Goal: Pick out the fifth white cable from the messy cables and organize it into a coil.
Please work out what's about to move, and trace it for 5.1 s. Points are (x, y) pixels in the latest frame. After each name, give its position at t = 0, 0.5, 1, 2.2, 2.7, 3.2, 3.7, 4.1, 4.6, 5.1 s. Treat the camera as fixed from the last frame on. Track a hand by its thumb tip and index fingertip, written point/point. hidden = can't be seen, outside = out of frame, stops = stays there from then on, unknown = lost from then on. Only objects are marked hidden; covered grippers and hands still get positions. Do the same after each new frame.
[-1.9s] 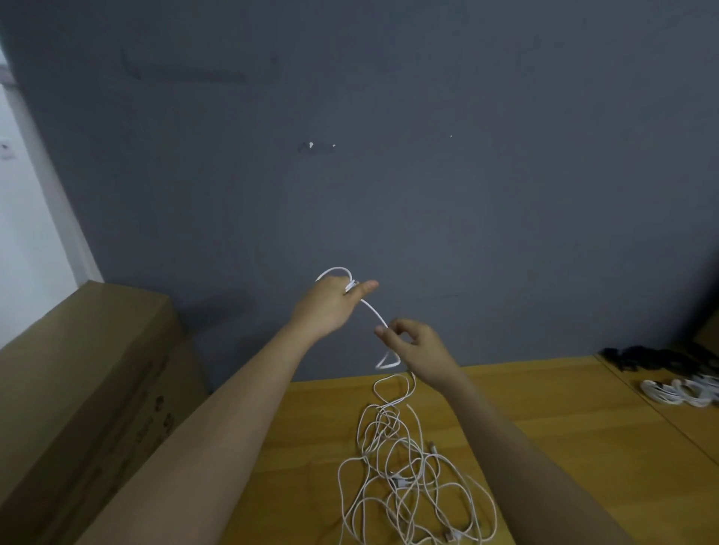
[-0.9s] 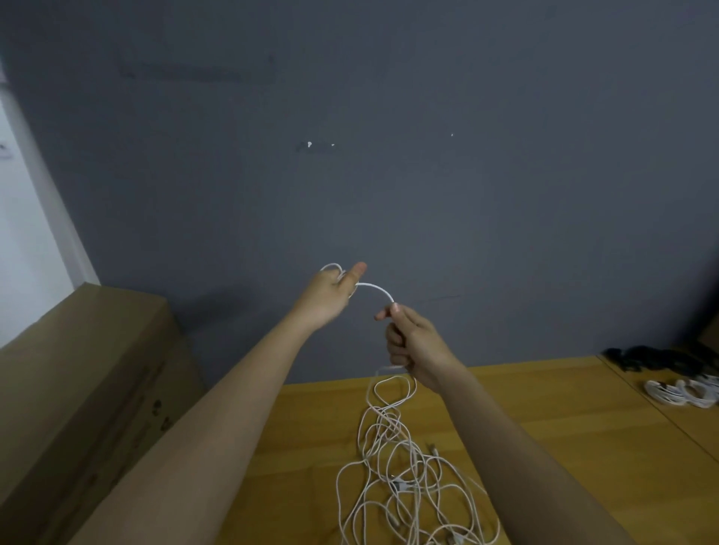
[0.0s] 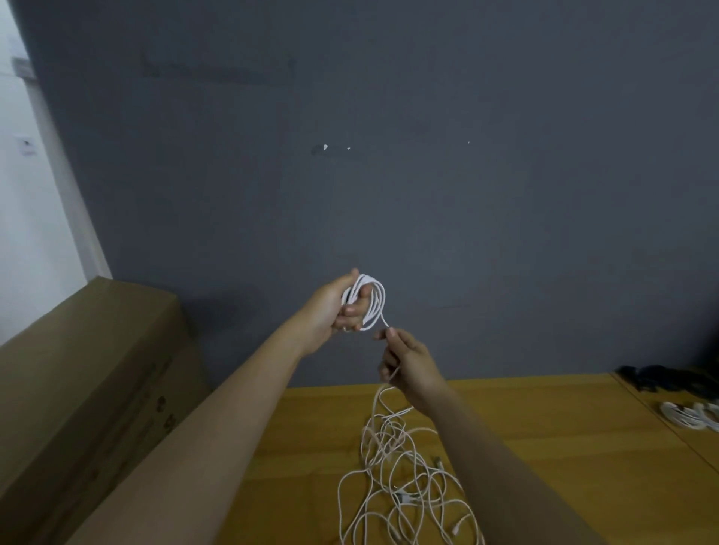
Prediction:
white cable (fifth): (365, 302) (336, 289) (350, 323) (334, 293) (370, 321) (378, 304) (343, 295) (350, 301) (366, 319) (336, 249)
left hand: (359, 271)/(366, 299) (368, 289)/(356, 303) (377, 325)/(363, 353) (366, 303)/(353, 308) (393, 311)/(372, 331) (387, 272)/(370, 301) (378, 301)/(363, 312) (384, 314)/(368, 321) (388, 301)/(362, 315) (363, 244)/(358, 258)
right hand: (387, 330)/(375, 342) (344, 384)/(356, 392) (396, 320)/(397, 319) (369, 334)/(368, 336) (404, 301)/(399, 300) (391, 324)/(379, 327) (356, 363)/(362, 375) (388, 343)/(390, 353) (390, 292)/(387, 300) (345, 324)/(339, 335)

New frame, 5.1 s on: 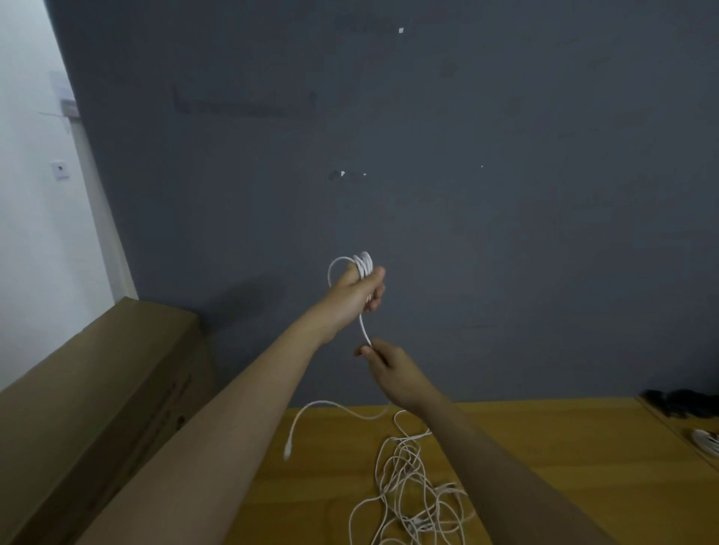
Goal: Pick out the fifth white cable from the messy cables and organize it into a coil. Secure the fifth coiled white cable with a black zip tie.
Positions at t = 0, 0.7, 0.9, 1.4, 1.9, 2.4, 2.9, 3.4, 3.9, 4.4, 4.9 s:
white cable (fifth): (354, 273) (370, 328) (376, 352) (356, 324) (338, 322) (351, 372) (371, 392) (455, 367) (514, 384) (563, 415) (667, 452)
left hand: (381, 269)/(376, 282) (395, 335)/(366, 349) (390, 325)/(366, 348) (346, 283)/(339, 316) (359, 310)/(361, 330) (368, 329)/(365, 385) (372, 329)/(376, 380) (453, 322)/(460, 363) (506, 354)/(500, 364) (561, 392)/(552, 401) (623, 420)/(617, 424)
right hand: (363, 347)/(356, 357) (393, 326)/(395, 336) (406, 324)/(393, 337) (402, 340)/(399, 342) (360, 394)/(365, 385) (366, 365)/(370, 361) (377, 359)/(374, 371) (459, 339)/(461, 358) (522, 354)/(506, 375) (564, 391)/(559, 402) (668, 426)/(662, 438)

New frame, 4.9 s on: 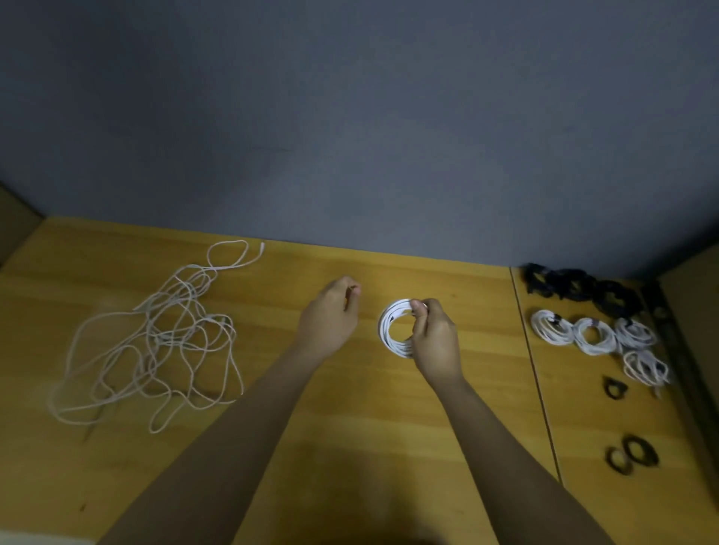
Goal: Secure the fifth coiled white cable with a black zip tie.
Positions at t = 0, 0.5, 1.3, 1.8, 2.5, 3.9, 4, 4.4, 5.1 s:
white cable (fifth): (401, 328) (544, 394) (676, 445) (656, 436) (581, 409) (524, 394) (518, 400) (499, 411) (507, 419)
black cable tie: (618, 461) (618, 461) (618, 461) (608, 438) (550, 396) (498, 379) (494, 363) (498, 391) (497, 390)
left hand: (356, 287)/(358, 291) (482, 338)/(478, 337) (621, 448)/(606, 439) (598, 429)/(596, 428) (540, 389)/(542, 396) (491, 393)/(500, 401) (483, 394)/(494, 402) (489, 394)/(488, 396) (505, 404)/(510, 389)
right hand: (418, 304)/(413, 314) (567, 372)/(555, 377) (695, 427)/(685, 437) (670, 414)/(655, 418) (583, 378)/(561, 382) (535, 360)/(499, 362) (522, 366)/(498, 371) (510, 374)/(495, 381) (510, 382)/(503, 380)

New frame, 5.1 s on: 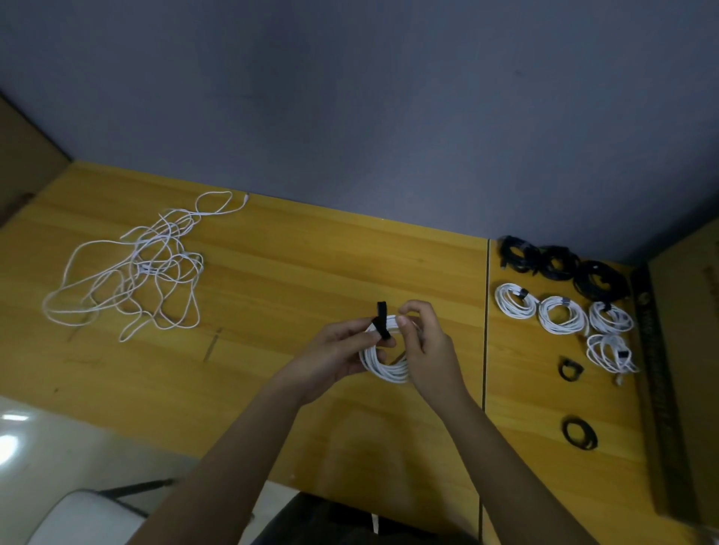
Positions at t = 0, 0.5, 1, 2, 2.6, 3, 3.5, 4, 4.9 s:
white cable (fifth): (386, 349) (378, 350) (365, 353) (330, 347) (336, 349) (335, 353) (340, 364) (346, 358) (349, 341)
black cable tie: (382, 321) (377, 317) (358, 317) (337, 309) (337, 309) (342, 316) (350, 304) (352, 316) (358, 309)
left hand: (381, 332)/(395, 322) (371, 325)/(388, 331) (356, 324)/(371, 327) (336, 318)/(340, 304) (338, 311)/(342, 303) (338, 319)/(337, 321) (345, 330)/(341, 335) (351, 316)/(349, 328) (354, 301)/(355, 305)
right hand: (399, 317)/(396, 315) (373, 333)/(369, 330) (355, 324)/(357, 301) (333, 313)/(336, 283) (347, 312)/(351, 284) (350, 313)/(353, 285) (341, 299)/(347, 275) (350, 306)/(347, 279) (360, 299)/(357, 293)

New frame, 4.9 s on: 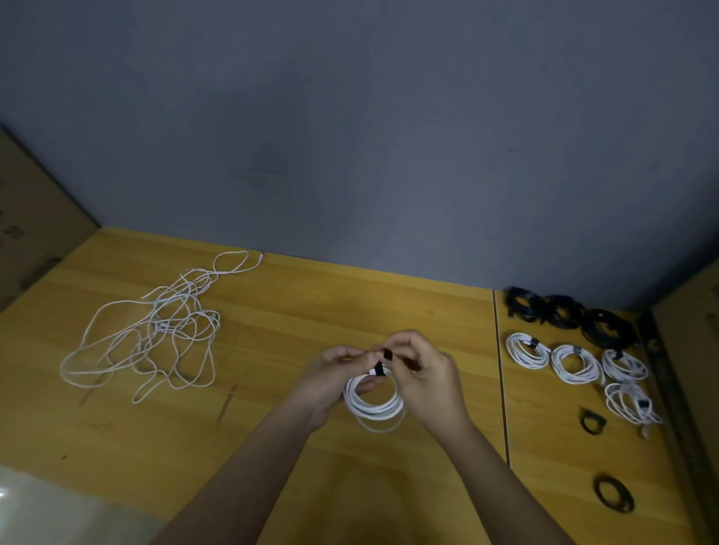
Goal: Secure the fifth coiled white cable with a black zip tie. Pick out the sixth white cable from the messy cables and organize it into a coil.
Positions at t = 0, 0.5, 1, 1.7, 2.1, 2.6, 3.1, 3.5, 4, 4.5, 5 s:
white cable (fifth): (374, 396) (375, 375) (362, 363) (350, 354) (351, 363) (377, 388) (503, 423) (579, 406) (560, 405) (569, 405) hidden
black cable tie: (383, 363) (381, 359) (367, 330) (360, 326) (359, 332) (382, 357) (508, 398) (589, 392) (571, 395) (570, 404) hidden
left hand: (377, 355)/(377, 360) (372, 336)/(380, 336) (365, 325)/(365, 320) (359, 325)/(362, 321) (356, 334)/(357, 329) (379, 357)/(375, 358) (493, 392)/(490, 397) (514, 389)/(518, 394) (493, 391)/(497, 395) (375, 375)/(370, 376) (126, 340)/(125, 341)
right hand: (383, 354)/(382, 348) (392, 353)/(371, 338) (362, 346)/(356, 313) (343, 341)/(362, 305) (347, 346)/(362, 310) (371, 372)/(379, 348) (493, 407)/(493, 392) (575, 400)/(576, 396) (557, 399)/(561, 396) (465, 357)/(461, 354) (254, 321)/(251, 320)

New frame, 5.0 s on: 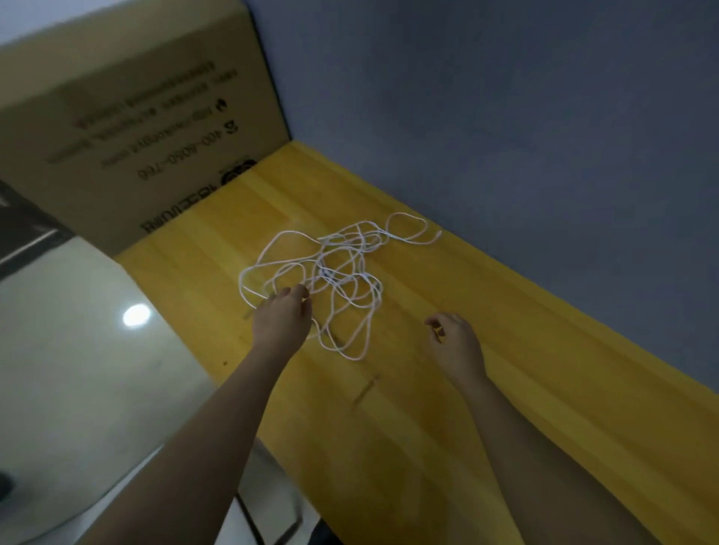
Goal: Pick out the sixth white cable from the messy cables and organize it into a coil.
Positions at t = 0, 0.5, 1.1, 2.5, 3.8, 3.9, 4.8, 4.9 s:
white cable (sixth): (329, 275) (320, 280) (335, 297) (313, 55) (291, 210) (290, 206) (284, 201) (282, 202)
left hand: (306, 295)/(302, 292) (243, 252)/(240, 250) (270, 215)/(273, 217) outside (225, 109)/(223, 119) (219, 101)/(214, 112) (221, 42)/(228, 42) (225, 49)/(235, 50)
right hand: (428, 324)/(423, 319) (338, 268)/(335, 266) (286, 233)/(292, 223) outside (226, 129)/(223, 132) (238, 122)/(231, 132) (223, 143)/(237, 135) (216, 137)/(229, 136)

